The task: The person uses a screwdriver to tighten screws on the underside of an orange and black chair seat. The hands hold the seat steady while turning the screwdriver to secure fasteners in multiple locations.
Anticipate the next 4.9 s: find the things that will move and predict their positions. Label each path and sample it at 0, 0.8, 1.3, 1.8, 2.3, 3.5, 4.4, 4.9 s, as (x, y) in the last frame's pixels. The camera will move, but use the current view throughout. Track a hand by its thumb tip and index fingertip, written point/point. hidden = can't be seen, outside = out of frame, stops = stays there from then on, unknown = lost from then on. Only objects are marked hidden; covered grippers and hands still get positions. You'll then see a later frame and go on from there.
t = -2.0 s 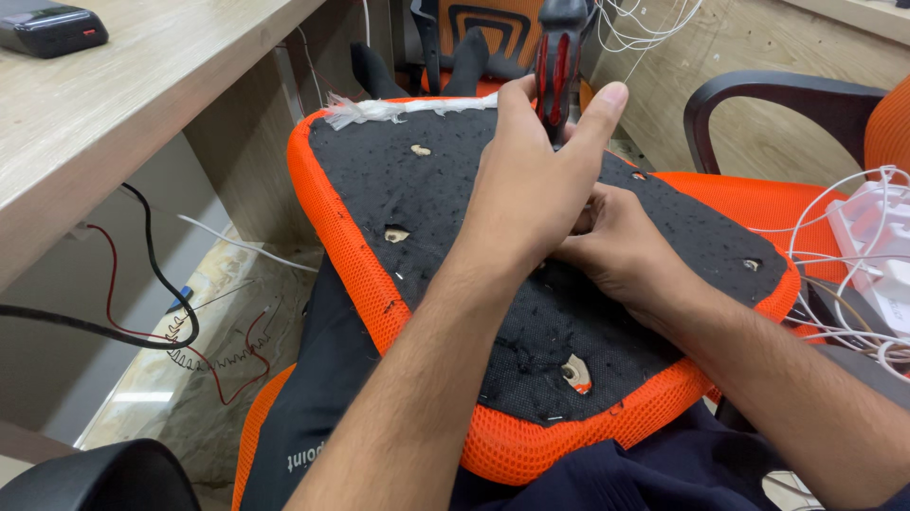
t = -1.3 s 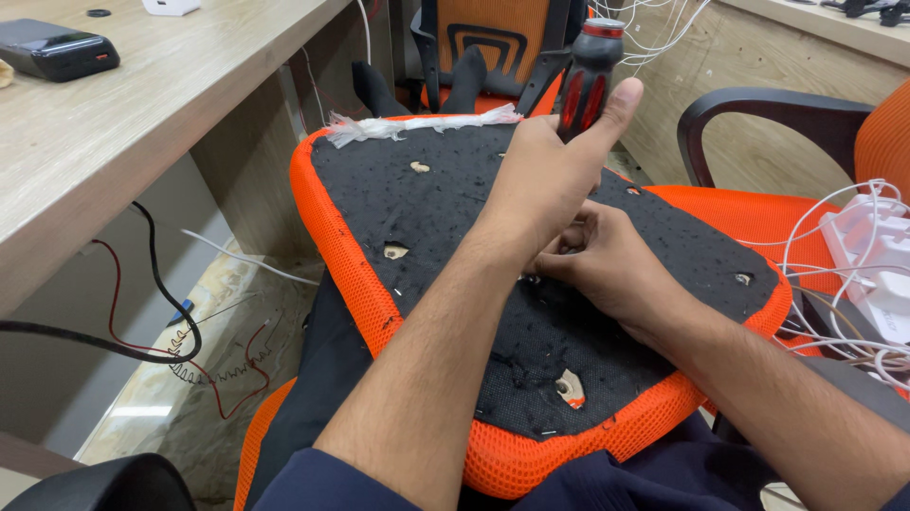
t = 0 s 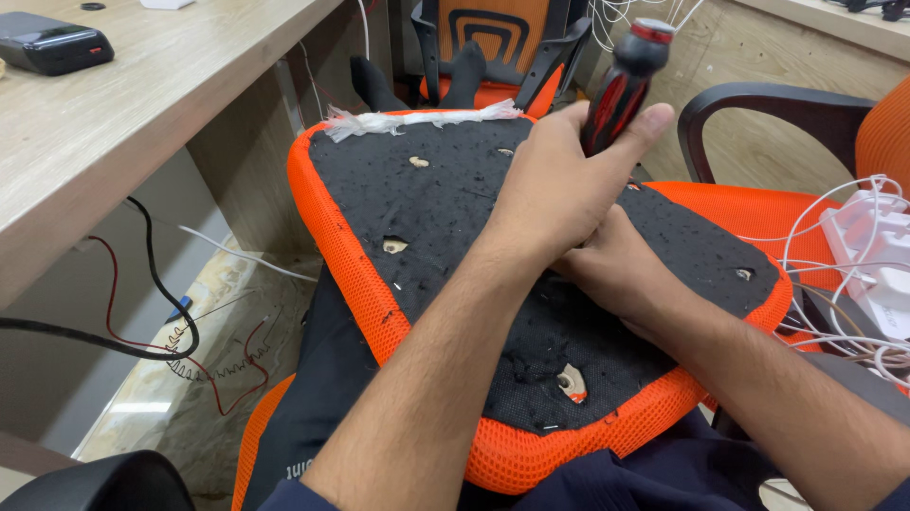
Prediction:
red and black screwdriver: (594, 139) (551, 120) (545, 126) (547, 123) (531, 125) (563, 126) (546, 131) (543, 129)
left hand: (663, 117)/(622, 163) (606, 71)/(592, 144) (602, 96)/(547, 92) (609, 75)/(574, 145) (593, 111)/(547, 119) (617, 78)/(593, 148) (615, 81)/(581, 137) (611, 67)/(575, 147)
right hand: (522, 242)/(521, 219) (522, 246)/(513, 226) (521, 252)/(516, 227) (517, 255)/(513, 228) (522, 255)/(517, 226) (524, 255)/(517, 233) stops

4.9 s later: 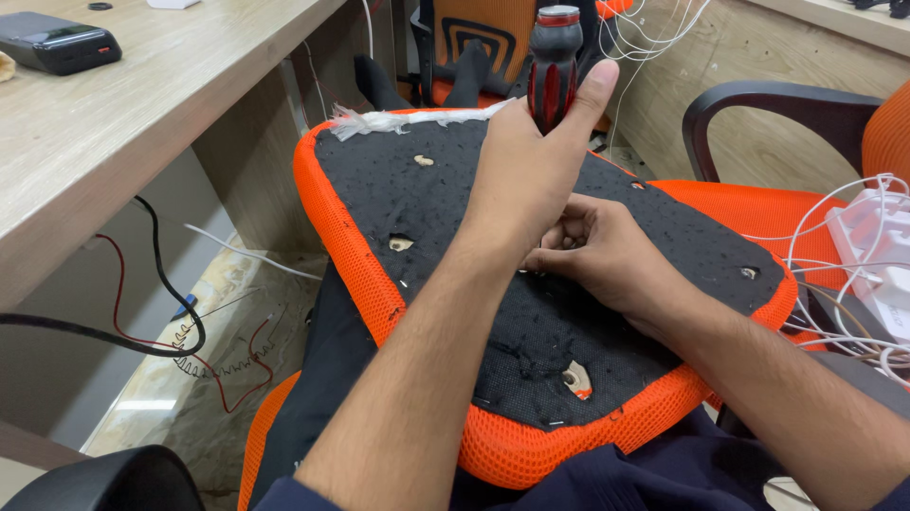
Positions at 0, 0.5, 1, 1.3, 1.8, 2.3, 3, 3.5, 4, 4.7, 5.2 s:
red and black screwdriver: (547, 128) (544, 128) (533, 132) (551, 126) (574, 133) (559, 122) (536, 131) (496, 135) (528, 131) (554, 123) (565, 129)
left hand: (616, 65)/(580, 145) (593, 83)/(571, 140) (592, 62)/(552, 143) (645, 91)/(569, 80) (677, 82)/(588, 136) (611, 56)/(594, 100) (584, 80)/(530, 80) (544, 51)/(511, 116) (576, 113)/(543, 120) (615, 98)/(569, 102) (639, 102)/(580, 145)
right hand: (521, 258)/(517, 236) (523, 260)/(519, 238) (514, 260)/(513, 229) (515, 259)/(515, 238) (517, 249)/(524, 235) (520, 255)/(520, 245) (520, 256)/(515, 239) (511, 257)/(521, 226) (522, 258)/(522, 237) (529, 249)/(530, 239) (516, 267)/(541, 259)

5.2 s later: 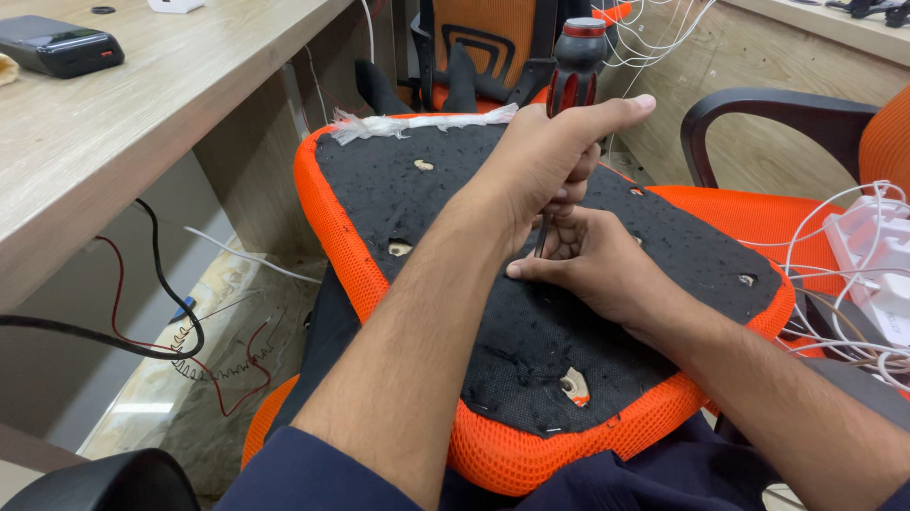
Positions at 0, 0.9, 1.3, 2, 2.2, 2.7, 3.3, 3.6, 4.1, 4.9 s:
red and black screwdriver: (564, 135) (579, 133) (570, 135) (558, 134) (590, 133) (582, 130) (608, 144) (668, 180) (688, 154) (642, 178)
orange and black chair seat: (519, 271) (519, 271) (519, 271) (519, 271) (519, 271) (519, 271) (519, 271) (519, 271) (508, 265) (482, 239)
left hand: (637, 109)/(579, 150) (650, 116)/(602, 167) (607, 97)/(582, 114) (617, 84)/(577, 159) (639, 111)/(595, 115) (652, 76)/(608, 153) (675, 132)/(611, 156) (568, 182)/(508, 156) (682, 394)/(584, 286) (441, 379)/(481, 256)
right hand: (515, 271)/(540, 263) (520, 269)/(531, 252) (521, 248)/(524, 235) (519, 258)/(517, 240) (523, 243)/(523, 215) (526, 260)/(522, 245) (534, 222)/(529, 201) (568, 186)/(545, 195) (646, 159)/(622, 170) (623, 200)/(605, 210)

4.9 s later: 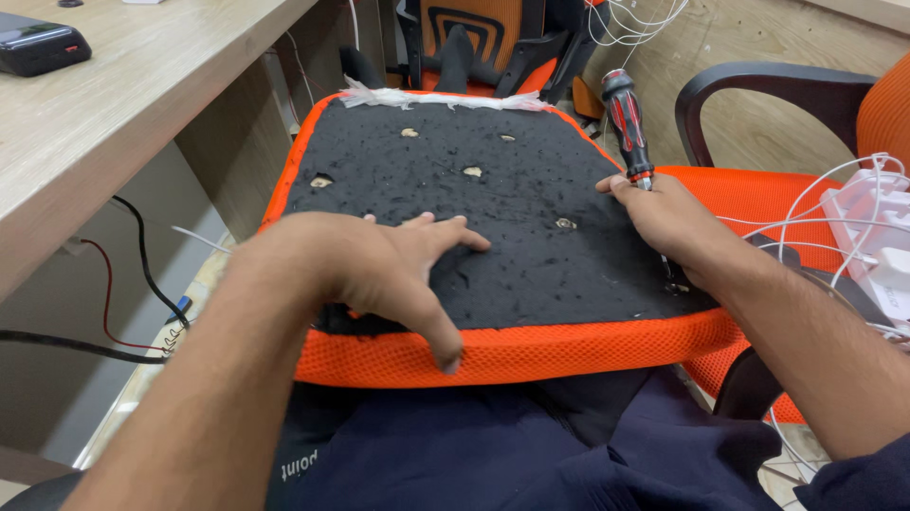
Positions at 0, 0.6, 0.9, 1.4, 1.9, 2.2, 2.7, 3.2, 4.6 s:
red and black screwdriver: (637, 159) (640, 170) (638, 174) (643, 172) (595, 181) (643, 150) (655, 141) (676, 142) (671, 167)
orange and black chair seat: (476, 227) (475, 225) (475, 225) (466, 220) (429, 221) stops
left hand: (441, 370)/(476, 245) (431, 226)/(380, 185) (413, 221)/(316, 185) (346, 195)/(263, 163) (403, 187)/(362, 150) (597, 269)/(571, 233) (595, 309)/(583, 267) (617, 318)/(595, 287) (616, 319)/(583, 306)
right hand: (619, 182)/(600, 193) (620, 188)/(611, 199) (624, 188)/(628, 201) (621, 188)/(614, 201) (570, 193)/(581, 172) (612, 155)/(585, 176) (612, 151)/(587, 181) (623, 138)/(589, 177) (576, 193)/(559, 218)

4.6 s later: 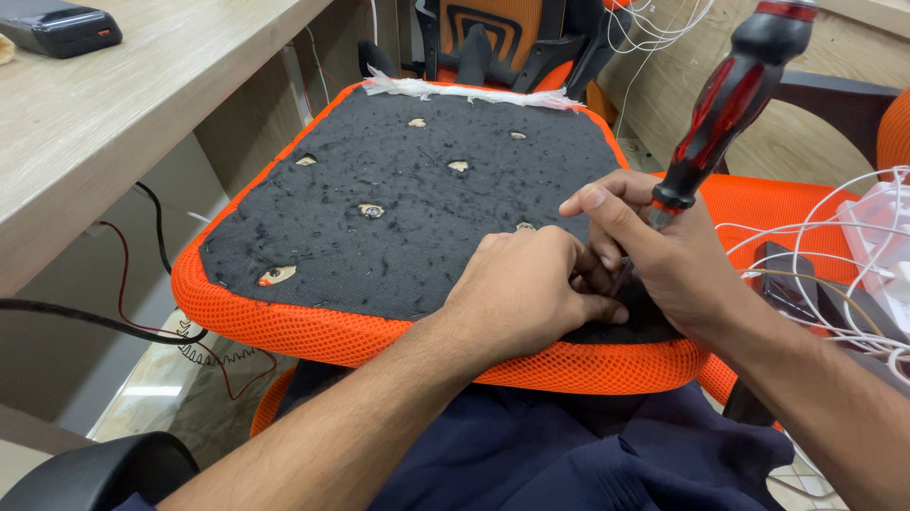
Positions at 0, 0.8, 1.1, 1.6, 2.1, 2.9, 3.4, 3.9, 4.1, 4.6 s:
red and black screwdriver: (685, 173) (660, 171) (646, 166) (650, 163) (641, 165) (654, 175) (590, 155) (607, 148) stops
left hand: (622, 323)/(590, 309) (662, 382)/(583, 283) (608, 363)/(555, 266) (599, 356)/(560, 275) (576, 306)/(561, 300) (600, 302)/(565, 298) (585, 296)/(567, 296) (599, 299)/(568, 297) (599, 300)/(562, 300) (592, 294)/(576, 280)
right hand: (589, 195)/(570, 220) (580, 187)/(563, 210) (558, 177)/(535, 192) (561, 178)/(545, 159) (554, 195)/(574, 132) (579, 178)/(558, 148) (560, 192)/(536, 187) (634, 155)/(585, 162) (635, 155)/(585, 163) (635, 167)/(602, 173)

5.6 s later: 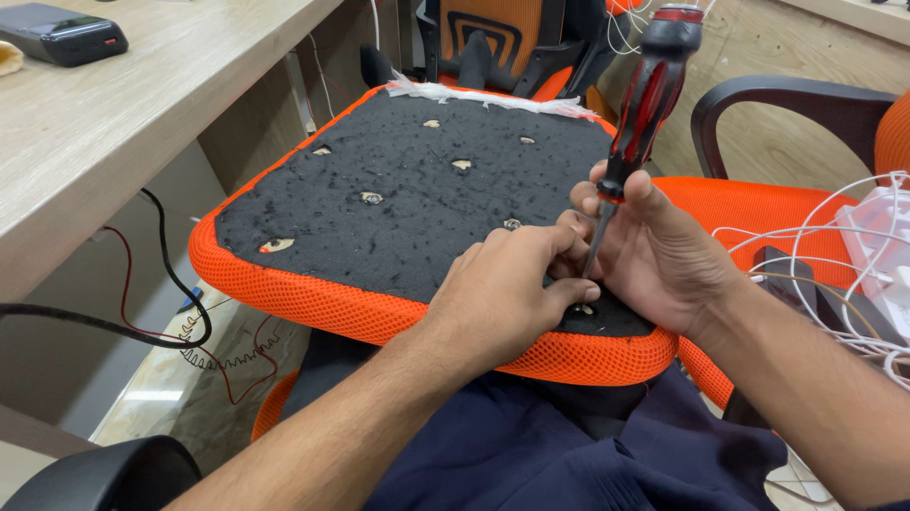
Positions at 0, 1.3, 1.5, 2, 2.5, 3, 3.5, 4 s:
red and black screwdriver: (623, 159) (601, 160) (597, 161) (595, 158) (595, 159) (605, 160) (622, 155) (613, 156)
right hand: (644, 178)/(600, 177) (627, 168)/(576, 177) (625, 160)/(578, 174) (626, 160)/(572, 172) (621, 169)/(570, 171) (634, 167)/(584, 172) (655, 159)/(589, 156) (643, 158)/(590, 164)

